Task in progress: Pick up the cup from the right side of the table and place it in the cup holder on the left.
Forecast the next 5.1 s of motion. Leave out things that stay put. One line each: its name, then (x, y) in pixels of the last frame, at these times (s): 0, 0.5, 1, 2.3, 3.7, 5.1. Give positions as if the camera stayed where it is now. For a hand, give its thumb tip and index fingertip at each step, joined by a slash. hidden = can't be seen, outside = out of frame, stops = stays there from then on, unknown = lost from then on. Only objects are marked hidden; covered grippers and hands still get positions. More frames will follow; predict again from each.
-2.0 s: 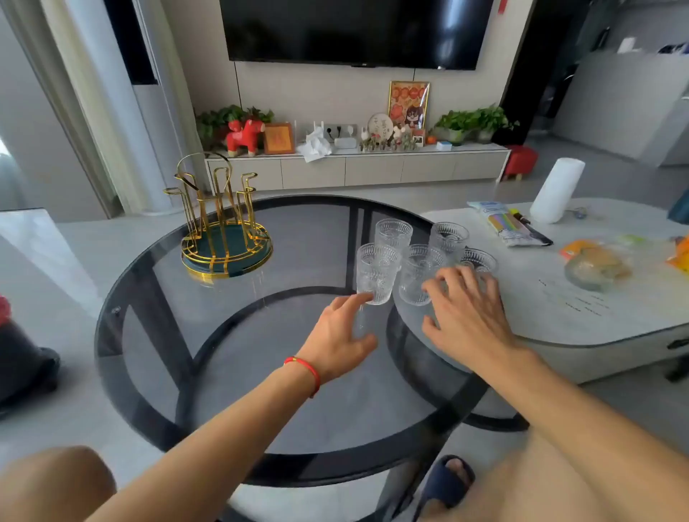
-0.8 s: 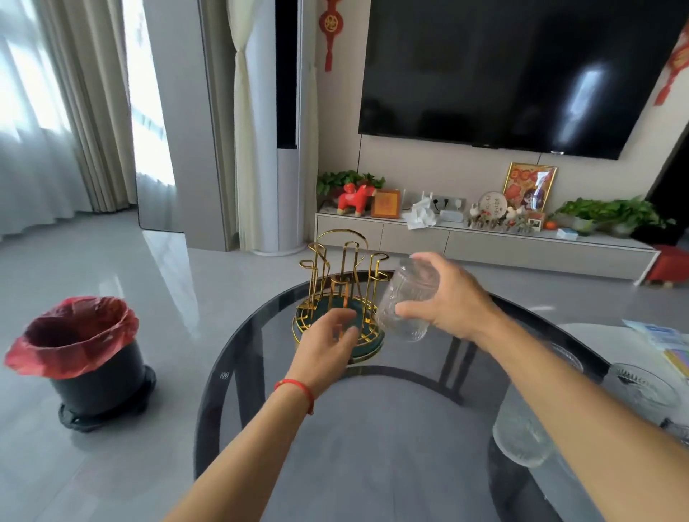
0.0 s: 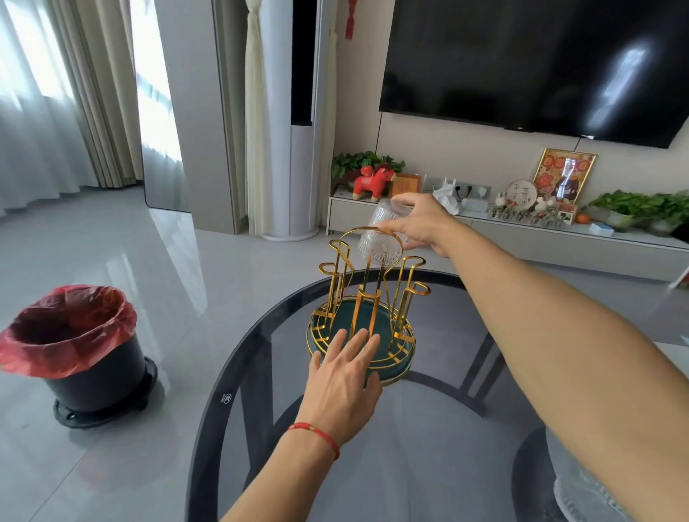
clear ribbed glass cup: (384, 229) (371, 258) stops
clear ribbed glass cup: (587, 490) (587, 490) (587, 490) (520, 435) (333, 216) (338, 263)
left hand: (377, 368)/(376, 330) (365, 360)/(371, 325) (352, 366)/(370, 324) (509, 472)/(479, 441) (363, 407)/(372, 350) (363, 402)/(367, 346)
right hand: (375, 228)/(391, 199) (368, 258)/(366, 232) (379, 246)/(377, 234) (539, 480)/(531, 420) (318, 215)/(341, 196) (332, 210)/(350, 216)

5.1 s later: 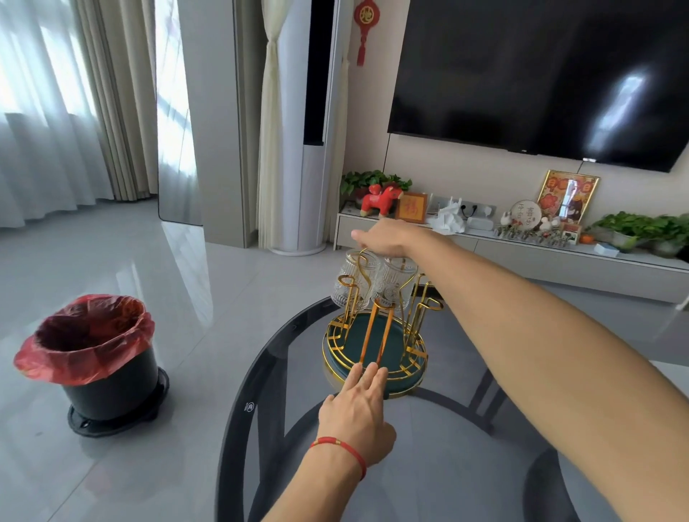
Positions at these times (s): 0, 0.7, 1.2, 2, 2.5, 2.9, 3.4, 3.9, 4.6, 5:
clear ribbed glass cup: outside outside (669, 483) (533, 366) (451, 262) (434, 285) (429, 300) stops
left hand: (383, 414)/(386, 360) (491, 502)/(487, 432) (502, 506)/(499, 444) (435, 379)/(427, 370) (396, 410)/(400, 386) (397, 405)/(400, 386) (399, 402)/(400, 379) (399, 404)/(401, 379) (400, 414)/(405, 387) (479, 503)/(488, 438)
right hand: (354, 229)/(368, 234) (612, 358)/(594, 366) (600, 449)/(594, 398) (476, 344)/(498, 301) (428, 247)/(462, 223) (416, 278)/(440, 246) (410, 288)/(423, 263) (401, 291)/(413, 255) (444, 289)/(445, 265) (638, 459)/(612, 438)

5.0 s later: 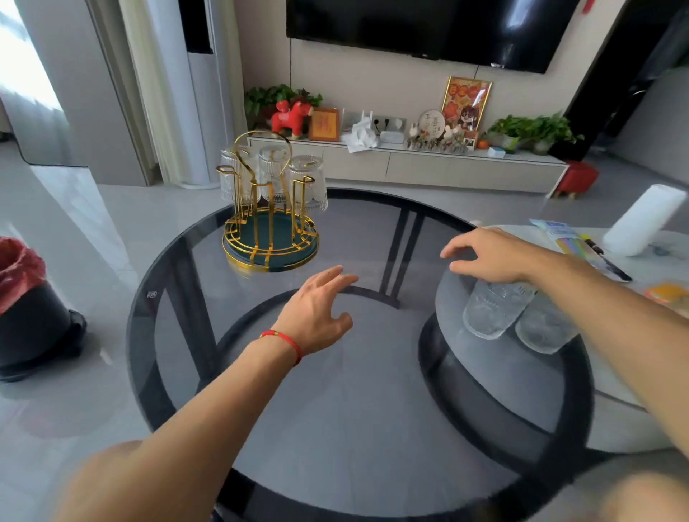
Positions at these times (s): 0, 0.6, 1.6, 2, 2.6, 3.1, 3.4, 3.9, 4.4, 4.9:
clear ribbed glass cup: (496, 307) (418, 295) (226, 129) (234, 174) (230, 197) stops
clear ribbed glass cup: (548, 323) (548, 323) (548, 323) (548, 323) (548, 323) (548, 323) (548, 323) (537, 327) (382, 274) (277, 224)
left hand: (347, 315)/(355, 274) (394, 300)/(385, 289) (230, 224)/(230, 213) (213, 224)/(212, 214) (217, 228)/(216, 216) (307, 269)/(307, 245) (398, 355)/(407, 316) (407, 343)/(412, 308) (364, 268)/(349, 258) (264, 215)/(248, 197)
right hand: (452, 265)/(441, 259) (410, 294)/(416, 266) (206, 130)/(242, 88) (214, 173)/(252, 140) (212, 193)/(249, 163) (343, 222)/(340, 210) (491, 288)/(508, 262) (507, 302)/(537, 286) (388, 245)/(382, 261) (272, 245)/(278, 180)

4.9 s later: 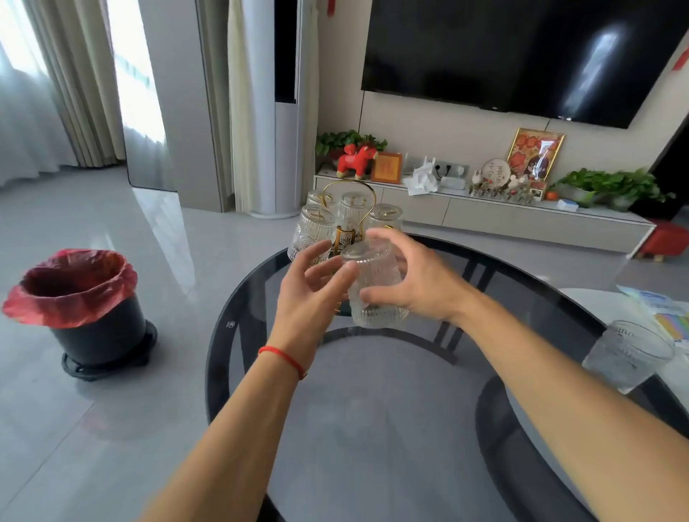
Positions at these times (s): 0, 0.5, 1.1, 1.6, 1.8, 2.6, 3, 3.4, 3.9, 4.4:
clear ribbed glass cup: (376, 283) (354, 210) (343, 250) stops
clear ribbed glass cup: (627, 356) (627, 356) (627, 356) (627, 356) (627, 356) (496, 333) (416, 303) (418, 221) (387, 232) (380, 249)
left hand: (353, 266)/(335, 245) (308, 266)/(306, 265) (314, 273)/(311, 271) (363, 292)/(366, 279) (424, 343)/(434, 325) (473, 362)/(446, 329) (417, 298)/(395, 262) (377, 327)/(375, 303) (365, 333)/(368, 297) (363, 336)/(367, 301)
right hand: (355, 296)/(365, 231) (331, 214)/(369, 168) (321, 249)/(358, 221) (405, 252)/(400, 248) (486, 317)/(480, 307) (492, 328)/(504, 313) (402, 325)/(401, 269) (397, 221)/(437, 193) (367, 235)/(398, 196) (364, 258)/(391, 209)

